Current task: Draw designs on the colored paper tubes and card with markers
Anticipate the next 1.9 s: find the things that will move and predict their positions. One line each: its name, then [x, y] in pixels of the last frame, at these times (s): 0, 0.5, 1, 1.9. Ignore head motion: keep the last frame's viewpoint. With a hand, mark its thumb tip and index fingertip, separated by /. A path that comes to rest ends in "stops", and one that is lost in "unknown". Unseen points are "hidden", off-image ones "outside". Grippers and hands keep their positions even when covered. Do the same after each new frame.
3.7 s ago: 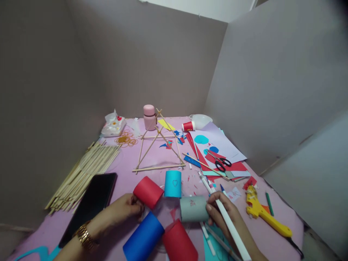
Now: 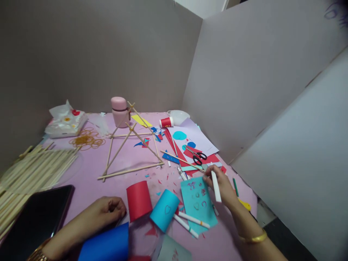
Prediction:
white marker with pink tip: [215, 186] [196, 164] [200, 234] [192, 190]
turquoise card with doodles: [197, 203] [184, 174] stops
white marker with orange band: [194, 220] [194, 220] [194, 220] [184, 187]
white marker with teal band: [186, 226] [186, 226] [186, 226] [179, 190]
right hand: [204, 178]/[207, 176] [192, 158]/[194, 157] [200, 235]/[195, 231] [188, 181]/[188, 179]

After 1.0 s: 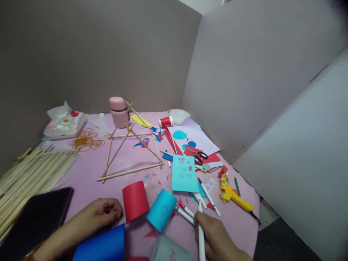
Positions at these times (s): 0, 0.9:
white marker with pink tip: [201, 236] [193, 191]
white marker with orange band: [191, 214] [187, 190]
white marker with teal band: [186, 216] [179, 191]
right hand: [201, 236]/[196, 232] [189, 182]/[189, 179]

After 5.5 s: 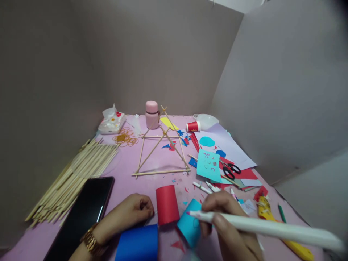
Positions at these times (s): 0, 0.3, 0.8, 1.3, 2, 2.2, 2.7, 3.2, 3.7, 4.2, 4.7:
white marker with pink tip: [261, 227] [213, 214] [210, 211] [211, 208] [218, 201] [253, 198] [230, 179] [213, 177] stops
white marker with green tip: [203, 188] [203, 188] [203, 188] [203, 188] [203, 188] [203, 188] [203, 188] [205, 187] [197, 192] [186, 208] [211, 199]
left hand: [153, 213]/[151, 217] [152, 215]/[150, 220] [156, 204]/[149, 213] [155, 183]/[158, 181] [151, 180]/[153, 182] [153, 179]/[155, 182] [158, 182]/[157, 183] [159, 182]/[157, 182] [141, 171]/[155, 181] [168, 202]/[157, 220] [137, 177]/[129, 198]
right hand: [205, 210]/[197, 216] [185, 208]/[186, 214] [182, 206]/[187, 214] [187, 204]/[187, 212] [196, 190]/[194, 191] [222, 184]/[220, 185] [222, 170]/[214, 167] [212, 190]/[210, 190] [200, 192]/[197, 199] [181, 210]/[174, 212] [209, 193]/[205, 201]

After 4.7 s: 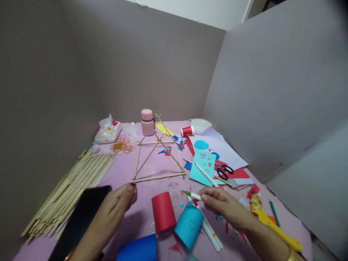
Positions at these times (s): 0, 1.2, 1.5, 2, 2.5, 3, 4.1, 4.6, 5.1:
white marker with green tip: [206, 200] [213, 184] [218, 185] [225, 196] [202, 224] [197, 224] stops
left hand: [134, 184]/[128, 205] [151, 185]/[148, 195] [150, 186]/[150, 193] [158, 193]/[161, 199] [161, 200]/[160, 210] [161, 199]/[160, 209] [160, 198]/[157, 210] [159, 195]/[154, 210] [159, 194]/[154, 211]
right hand: [202, 194]/[200, 202] [203, 177]/[204, 184] [208, 176]/[207, 182] [200, 185]/[203, 192] [181, 214]/[181, 221] [182, 213]/[179, 218] [181, 216]/[180, 223] stops

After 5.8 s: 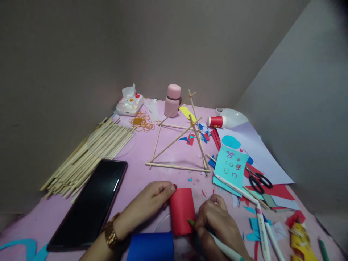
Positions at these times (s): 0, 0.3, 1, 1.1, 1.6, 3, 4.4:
white marker with green tip: [223, 246] [222, 246] [223, 239] [223, 237] [232, 241] [220, 240] [215, 246]
right hand: [204, 223]/[203, 236] [204, 220]/[202, 232] [203, 215]/[199, 225] [203, 213]/[200, 224] [209, 218]/[207, 228] [201, 218]/[196, 226] [198, 223]/[197, 237]

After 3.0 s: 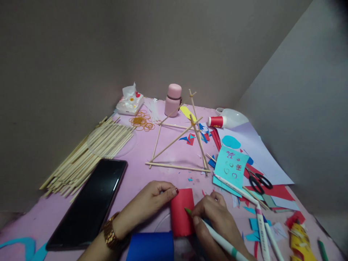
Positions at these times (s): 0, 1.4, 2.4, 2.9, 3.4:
white marker with green tip: [220, 240] [215, 246] [227, 241] [231, 237] [231, 240]
right hand: [201, 218]/[196, 225] [198, 223]/[197, 237] [206, 217]/[203, 229] [211, 213]/[209, 225] [209, 215]/[206, 227]

